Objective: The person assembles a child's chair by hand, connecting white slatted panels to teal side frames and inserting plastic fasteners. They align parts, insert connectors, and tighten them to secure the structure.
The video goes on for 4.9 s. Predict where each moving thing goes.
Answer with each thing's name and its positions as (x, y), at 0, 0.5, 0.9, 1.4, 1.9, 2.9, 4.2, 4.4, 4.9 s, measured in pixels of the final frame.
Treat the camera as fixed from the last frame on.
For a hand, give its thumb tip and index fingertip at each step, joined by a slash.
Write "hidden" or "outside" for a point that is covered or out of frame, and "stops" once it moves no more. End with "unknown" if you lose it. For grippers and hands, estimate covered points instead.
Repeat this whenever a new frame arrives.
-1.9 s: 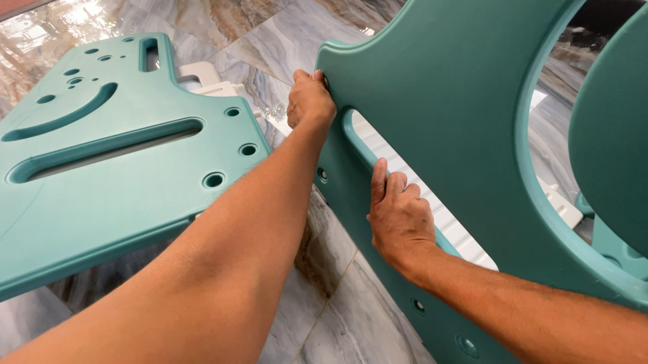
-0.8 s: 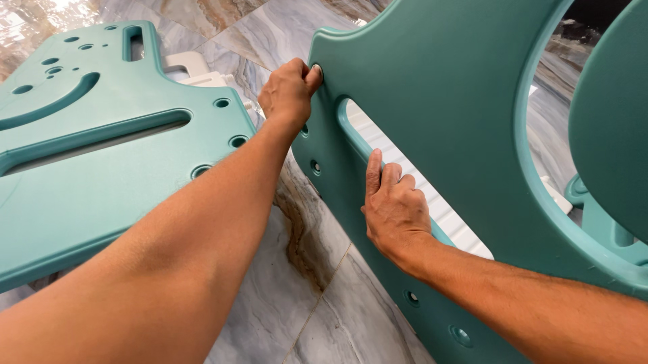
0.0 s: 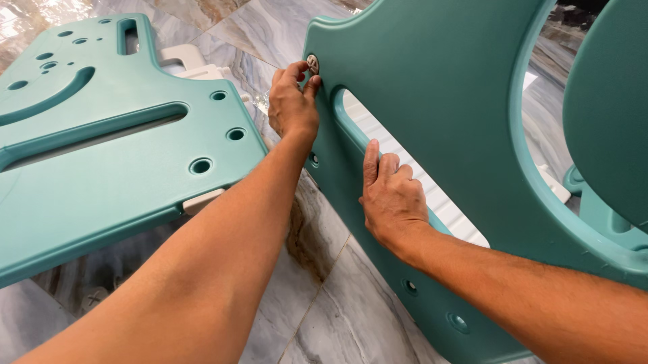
teal side frame: (466, 119) (469, 117) (469, 122) (471, 121) (474, 122) (472, 124) (467, 126) (455, 132) (463, 141)
left hand: (315, 75)/(305, 70) (315, 61)/(303, 70) (313, 58)/(304, 72) (321, 60)/(313, 72) (322, 60)/(312, 66) (321, 68)/(309, 70) (317, 83)/(328, 102) (334, 174)/(335, 180) (164, 288)/(152, 280)
right hand: (365, 202)/(378, 144) (370, 198)/(381, 141) (368, 201)/(381, 143) (368, 200)/(383, 143) (366, 198)/(383, 142) (368, 200)/(383, 143) (366, 204)/(377, 147) (377, 199)/(366, 148) (382, 243)/(365, 176)

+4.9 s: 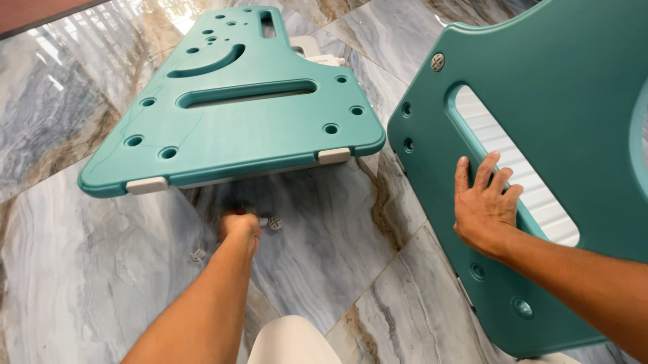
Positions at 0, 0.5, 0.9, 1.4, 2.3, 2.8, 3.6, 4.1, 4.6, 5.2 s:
teal side frame: (577, 142) (577, 143) (594, 149) outside (528, 89) (467, 69) (543, 102) (541, 108) (550, 110) (541, 97)
large white slatted panel: (526, 182) (526, 182) (526, 182) (526, 182) (526, 182) (526, 182) (641, 225) outside outside outside
narrow white slatted panel: hidden hidden hidden hidden outside (622, 93) hidden hidden hidden outside
left hand: (255, 218)/(247, 210) (259, 218)/(246, 199) (450, 169)/(428, 149) (561, 126)/(498, 145) (516, 144)/(490, 171) (484, 123)/(471, 134) (564, 101)/(521, 113) (553, 112)/(509, 119) (557, 114)/(523, 130) (530, 115)/(479, 131)
right hand: (465, 221)/(465, 159) (470, 224)/(473, 167) (499, 229)/(524, 172) outside (564, 322)/(623, 211) (521, 277)/(524, 267) (524, 266)/(517, 278) (512, 266)/(511, 279) (532, 259)/(561, 262) (519, 237)/(543, 199)

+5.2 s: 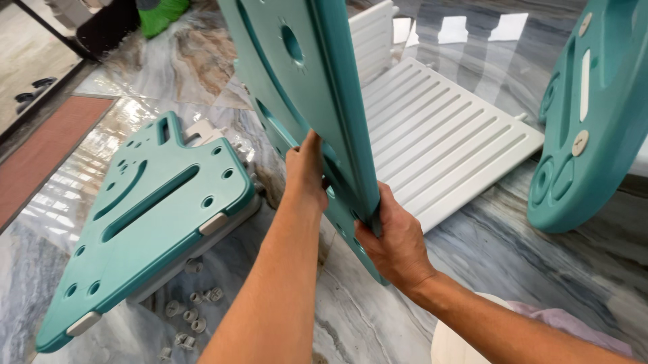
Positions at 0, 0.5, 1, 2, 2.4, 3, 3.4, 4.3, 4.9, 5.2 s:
teal side frame: (314, 106) (202, 108) (135, 130) (177, 159) (172, 152) (158, 96) (151, 46) (184, 32) (180, 14) (109, 48)
large white slatted panel: (435, 147) (435, 147) (435, 147) (397, 158) (399, 156) (354, 134) (377, 118) (452, 144) (438, 145) (451, 132)
narrow white slatted panel: (369, 42) (345, 55) (320, 54) (303, 96) (309, 82) (331, 46) (349, 44) (377, 15) (347, 44) (364, 47)
left hand: (320, 121)/(317, 142) (331, 157)/(249, 130) (226, 154)/(170, 137) (216, 155)/(165, 149) (217, 154)/(174, 144) (271, 122)/(223, 116) (306, 105)/(255, 103) (339, 74)/(286, 111) (335, 85)/(289, 115) (340, 63)/(286, 97)
right hand: (357, 220)/(361, 179) (321, 249)/(330, 203) (292, 256)/(286, 200) (374, 230)/(371, 230) (373, 228)/(366, 229) (330, 178)/(330, 169) (355, 96)/(365, 87) (421, 112)/(430, 55) (448, 88)/(443, 20) (462, 23)/outside

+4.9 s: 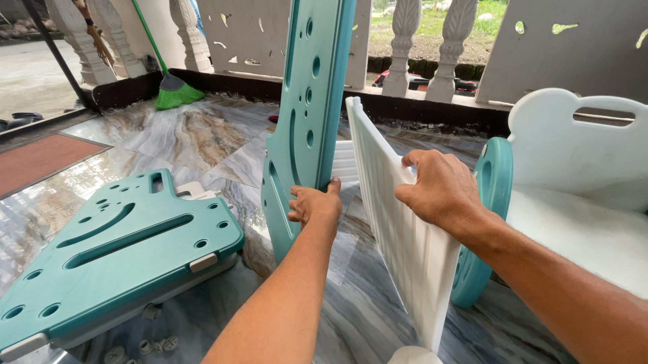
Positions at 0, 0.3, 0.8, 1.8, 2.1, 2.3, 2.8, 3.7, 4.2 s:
teal side frame: (307, 136) (286, 144) (286, 144) (286, 144) (286, 144) (286, 144) (286, 144) (286, 144) (277, 189)
large white slatted panel: (400, 227) (407, 224) (388, 215) outside outside outside (78, 270) (125, 263) (112, 269)
left hand: (338, 183)/(300, 194) (348, 172)/(304, 183) (427, 239)/(395, 188) outside unknown
right hand: (410, 195)/(408, 165) (416, 169)/(416, 144) (410, 142)/(413, 135) outside (104, 281)/(113, 217) (158, 267)/(204, 235) (228, 246)/(233, 248) (257, 249)/(252, 230) (312, 198)/(329, 186)

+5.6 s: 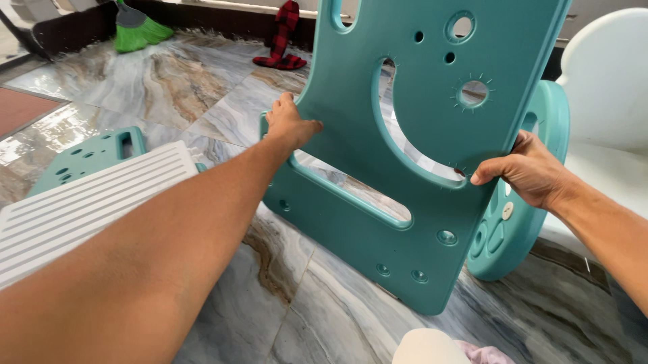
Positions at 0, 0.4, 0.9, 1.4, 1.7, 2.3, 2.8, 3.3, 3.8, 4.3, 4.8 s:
teal side frame: (415, 142) (397, 144) (442, 158) (411, 168) (420, 165) (473, 189) (504, 181) (580, 185) (603, 181) (605, 180) (600, 186)
narrow white slatted panel: hidden hidden (291, 118) (276, 145) (287, 146) (280, 153) (258, 147) (272, 146) (285, 137) (283, 137) (279, 139)
white plastic cross-head screw: (238, 117) (238, 117) (238, 117) (238, 117) (238, 117) (238, 117) (238, 117) (238, 117) (370, 157) (370, 159) (364, 168)
left hand: (321, 125)/(289, 96) (313, 135)/(291, 116) (348, 145)/(323, 123) (339, 168)/(318, 147) (272, 227)/(246, 211) (309, 170)/(319, 159) (336, 132)/(349, 146) (395, 86)/(405, 108) (406, 89)/(389, 121) (402, 87)/(383, 123) (399, 90)/(383, 123)
right hand: (478, 176)/(473, 154) (471, 170)/(470, 136) (310, 224)/(311, 203) (317, 193)/(318, 191) (328, 194)/(334, 199) (366, 197)/(377, 197) (386, 187)/(396, 190) (363, 213)/(379, 211) (362, 192)/(380, 189) (362, 187)/(377, 194) (372, 190)/(367, 187)

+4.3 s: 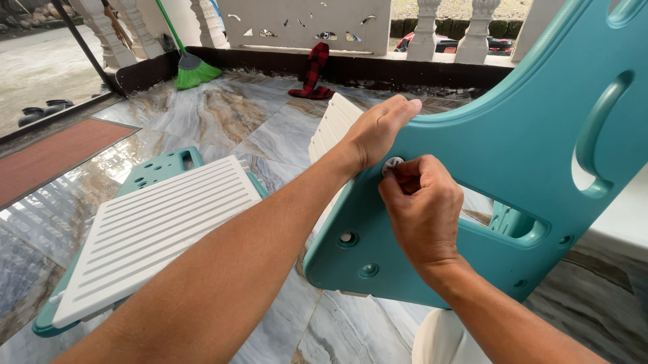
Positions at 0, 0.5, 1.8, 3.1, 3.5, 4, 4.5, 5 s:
teal side frame: (552, 152) (550, 157) (544, 153) (495, 179) (486, 207) (479, 213) (476, 209) (470, 207)
narrow white slatted panel: (332, 129) (330, 130) (335, 133) (313, 187) (296, 190) (300, 191) (317, 192) (310, 195)
white plastic cross-head screw: (393, 167) (388, 173) (387, 174) (326, 280) (324, 297) (328, 295) (330, 291) (330, 289)
left hand: (413, 100)/(400, 128) (411, 103)/(400, 128) (411, 113)/(398, 131) (348, 240)/(342, 246) (322, 254)/(314, 250) (328, 255)/(315, 253) (331, 252)/(320, 251) (330, 250)/(320, 252)
right hand: (384, 169)/(396, 175) (392, 170)/(388, 166) (383, 180)/(398, 174) (340, 268)/(327, 240) (329, 311)/(333, 310) (331, 292)/(326, 297) (332, 294)/(329, 292) (332, 291)/(334, 291)

